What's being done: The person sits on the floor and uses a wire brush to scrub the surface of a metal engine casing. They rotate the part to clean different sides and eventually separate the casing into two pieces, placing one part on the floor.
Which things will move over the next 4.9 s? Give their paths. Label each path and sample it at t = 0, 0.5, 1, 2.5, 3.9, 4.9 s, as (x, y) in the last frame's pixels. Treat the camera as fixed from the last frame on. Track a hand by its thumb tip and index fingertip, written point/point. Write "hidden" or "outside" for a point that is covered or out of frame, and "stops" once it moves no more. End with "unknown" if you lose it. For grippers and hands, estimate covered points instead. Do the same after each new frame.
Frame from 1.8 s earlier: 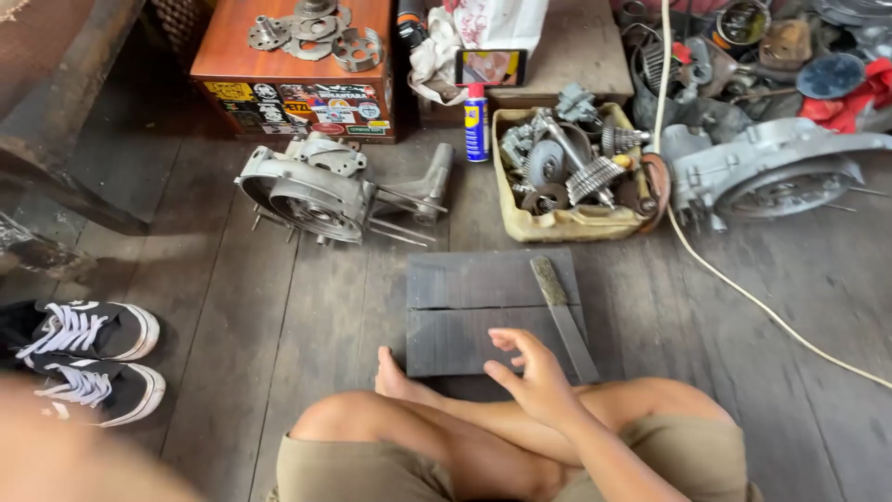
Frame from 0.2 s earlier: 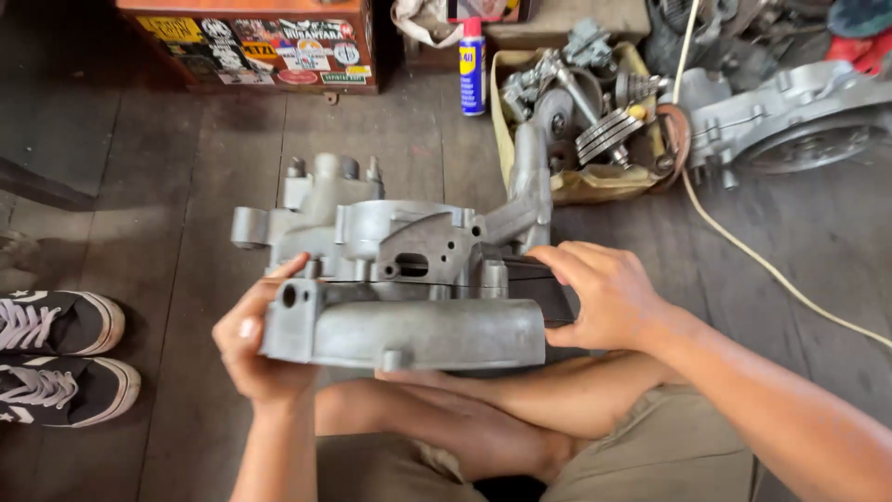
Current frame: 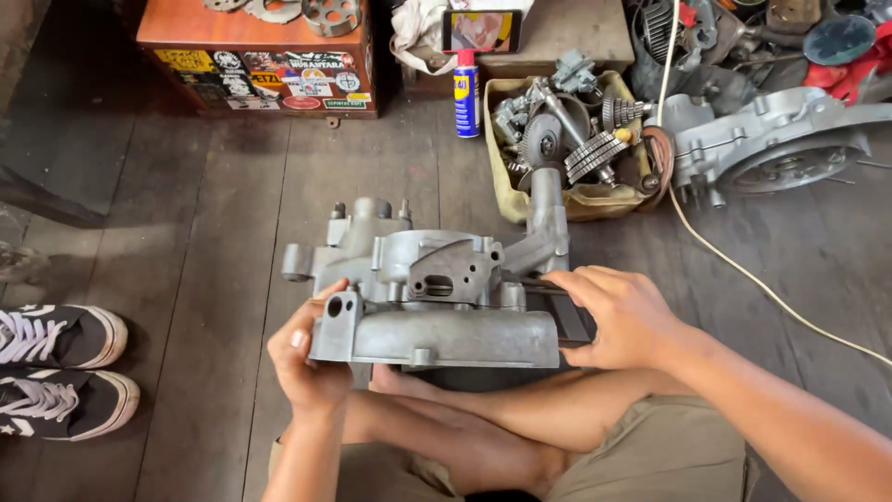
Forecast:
silver metal engine casing: (435, 283) (488, 274) (493, 273) (495, 281) (477, 298) (510, 312)
wire brush with flat grey handle: hidden hidden hidden (766, 277) (503, 301) (577, 286)
left hand: (301, 338)/(347, 330) (383, 315)/(415, 321) (377, 313)/(417, 313) (428, 340)/(441, 317) (516, 408)/(465, 337) (488, 402)/(461, 359)
right hand: (568, 346)/(550, 279) (606, 332)/(591, 264) (583, 342)/(611, 320) (713, 330)/(720, 309) (579, 324)/(544, 292) (592, 258)/(614, 269)

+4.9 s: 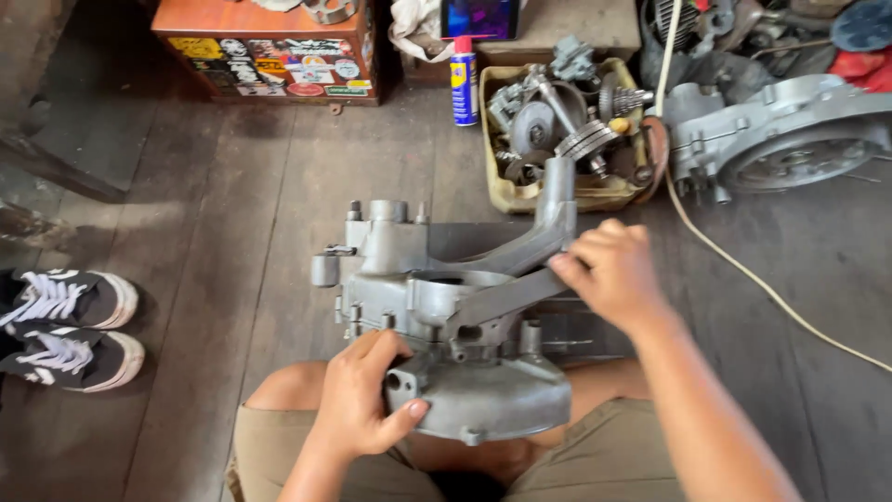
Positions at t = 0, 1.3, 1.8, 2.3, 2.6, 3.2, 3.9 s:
silver metal engine casing: (457, 314) (428, 298) (437, 302) (430, 296) (436, 301) (429, 290) (423, 302)
wire brush with flat grey handle: (527, 290) (509, 272) (551, 271) (538, 256) (531, 261) (511, 268) (556, 273)
left hand: (428, 403)/(410, 359) (400, 356)/(398, 340) (404, 369)/(404, 346) (401, 367)/(402, 340) (401, 366)/(405, 344) (399, 363)/(397, 316) (438, 381)/(417, 337)
right hand: (554, 261)/(578, 272) (534, 270)/(561, 273) (572, 261)/(597, 269) (548, 256)/(579, 250) (538, 261)/(567, 254) (549, 264)/(571, 259) (571, 269)/(587, 259)

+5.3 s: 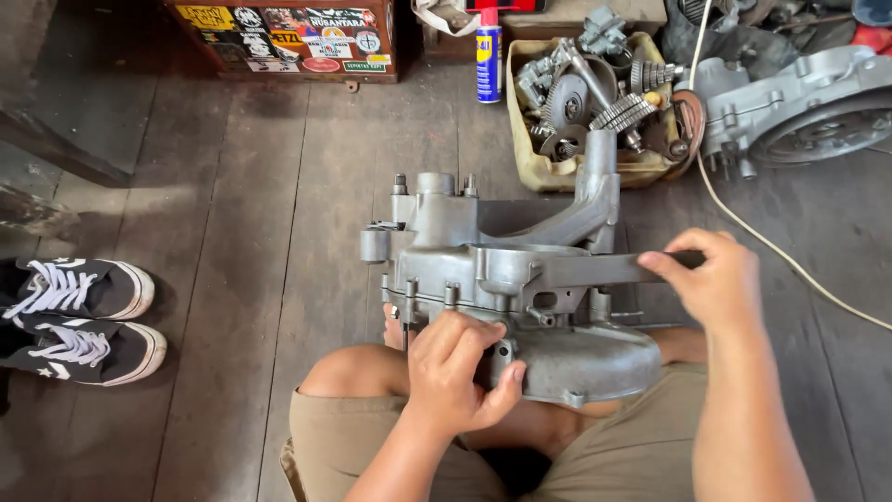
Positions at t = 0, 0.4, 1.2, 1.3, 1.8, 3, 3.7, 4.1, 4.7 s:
silver metal engine casing: (509, 286) (510, 285) (505, 284) (503, 283) (509, 288) (517, 280) (519, 275) (527, 274) (519, 270)
wire brush with flat grey handle: (613, 269) (636, 257) (609, 252) (579, 278) (618, 256) (631, 264) (570, 272) (611, 242) (645, 215)
left hand: (520, 358)/(501, 332) (520, 363)/(504, 336) (522, 363)/(506, 332) (521, 365)/(506, 334) (519, 367)/(503, 331) (502, 361)/(495, 331) (505, 361)/(495, 331) (505, 358)/(497, 340) (500, 346)/(497, 326)
right hand: (637, 264)/(663, 258) (650, 255)/(685, 241) (616, 255)/(653, 236) (600, 277)/(636, 256) (630, 255)/(656, 240) (650, 259)/(672, 249) (595, 269)/(637, 243) (622, 253)/(654, 235) (669, 229)/(687, 236)

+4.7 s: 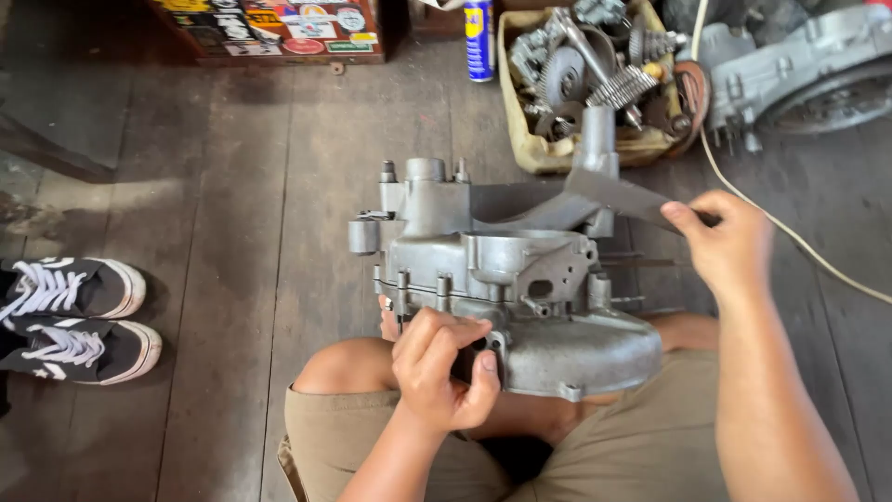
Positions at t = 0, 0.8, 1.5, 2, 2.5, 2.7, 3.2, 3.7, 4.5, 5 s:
silver metal engine casing: (505, 276) (468, 238) (459, 226) (444, 254) (414, 319) (414, 319) (477, 301) (471, 277) (470, 254) (476, 260)
wire brush with flat grey handle: (638, 202) (553, 114) (495, 54) (656, 218) (377, 358) (275, 354) (368, 271) (387, 239) (359, 217) (362, 211)
left hand: (489, 351)/(486, 330) (506, 332)/(493, 346) (510, 320)/(498, 340) (476, 349)/(475, 316) (453, 389)/(464, 357) (330, 376)/(357, 353) (354, 294)/(338, 316) (363, 241)/(330, 258) (345, 229)/(296, 249) (347, 216)/(293, 237)
right hand: (664, 215)/(682, 223) (551, 11)/(550, 7) (525, 52)/(520, 46) (695, 276)/(701, 231) (503, 379)/(500, 362) (499, 381)/(514, 303) (504, 399)/(538, 339) (505, 414)/(538, 351) (510, 413)/(542, 350) (504, 418)/(537, 352)

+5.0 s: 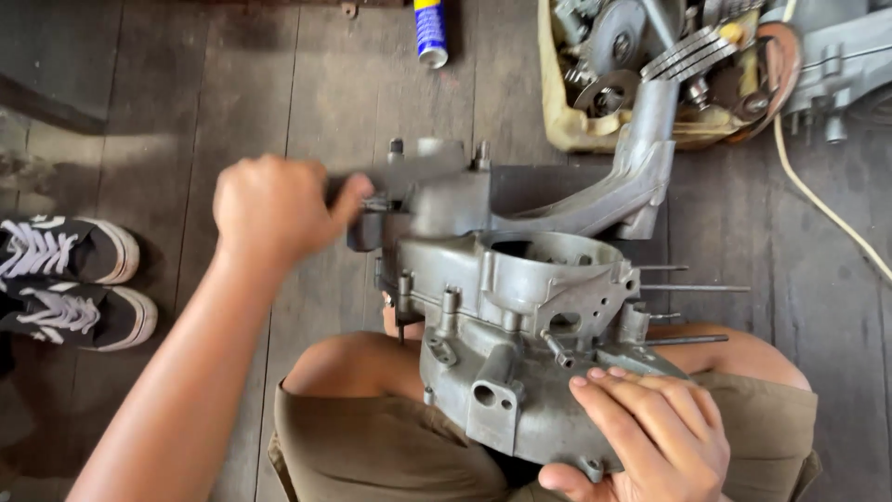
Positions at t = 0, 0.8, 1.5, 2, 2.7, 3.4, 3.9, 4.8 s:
silver metal engine casing: (523, 289) (537, 269) (535, 274) (536, 285) (557, 306) (559, 311) (544, 274) (549, 269)
wire brush with flat grey handle: (379, 179) (396, 165) (394, 209) (365, 260) (392, 255) (402, 213) (395, 185) (421, 214)
left hand: (362, 185)/(301, 206) (357, 170)/(320, 208) (342, 204)/(319, 242) (342, 290)/(313, 308) (379, 274)/(396, 309) (376, 242)/(348, 272) (355, 193)/(318, 215) (367, 181)/(320, 211)

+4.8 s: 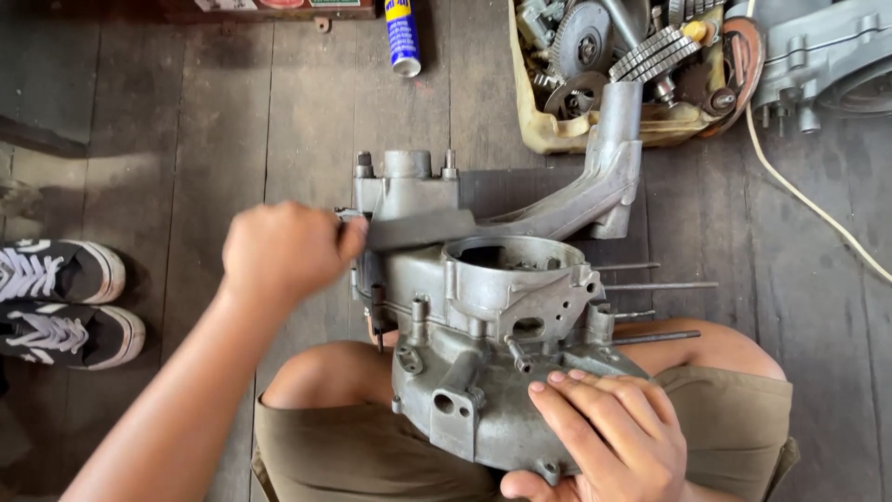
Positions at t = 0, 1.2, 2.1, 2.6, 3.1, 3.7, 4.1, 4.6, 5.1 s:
wire brush with flat grey handle: (393, 233) (385, 212) (378, 237) (362, 235) (362, 197) (376, 237) (378, 237) (383, 225) (361, 209)
left hand: (336, 204)/(292, 236) (351, 204)/(311, 236) (315, 212)/(276, 244) (306, 227)/(269, 259) (326, 206)/(284, 241) (322, 225)/(282, 260) (328, 216)/(285, 245) (334, 208)/(294, 244) (319, 209)/(282, 250)
right hand: (499, 469)/(536, 386) (499, 471)/(538, 387) (506, 463)/(546, 379) (506, 468)/(547, 390) (497, 479)/(537, 390) (547, 446)/(532, 386) (549, 436)/(536, 386) (549, 434)/(538, 387) (558, 422)/(547, 388)

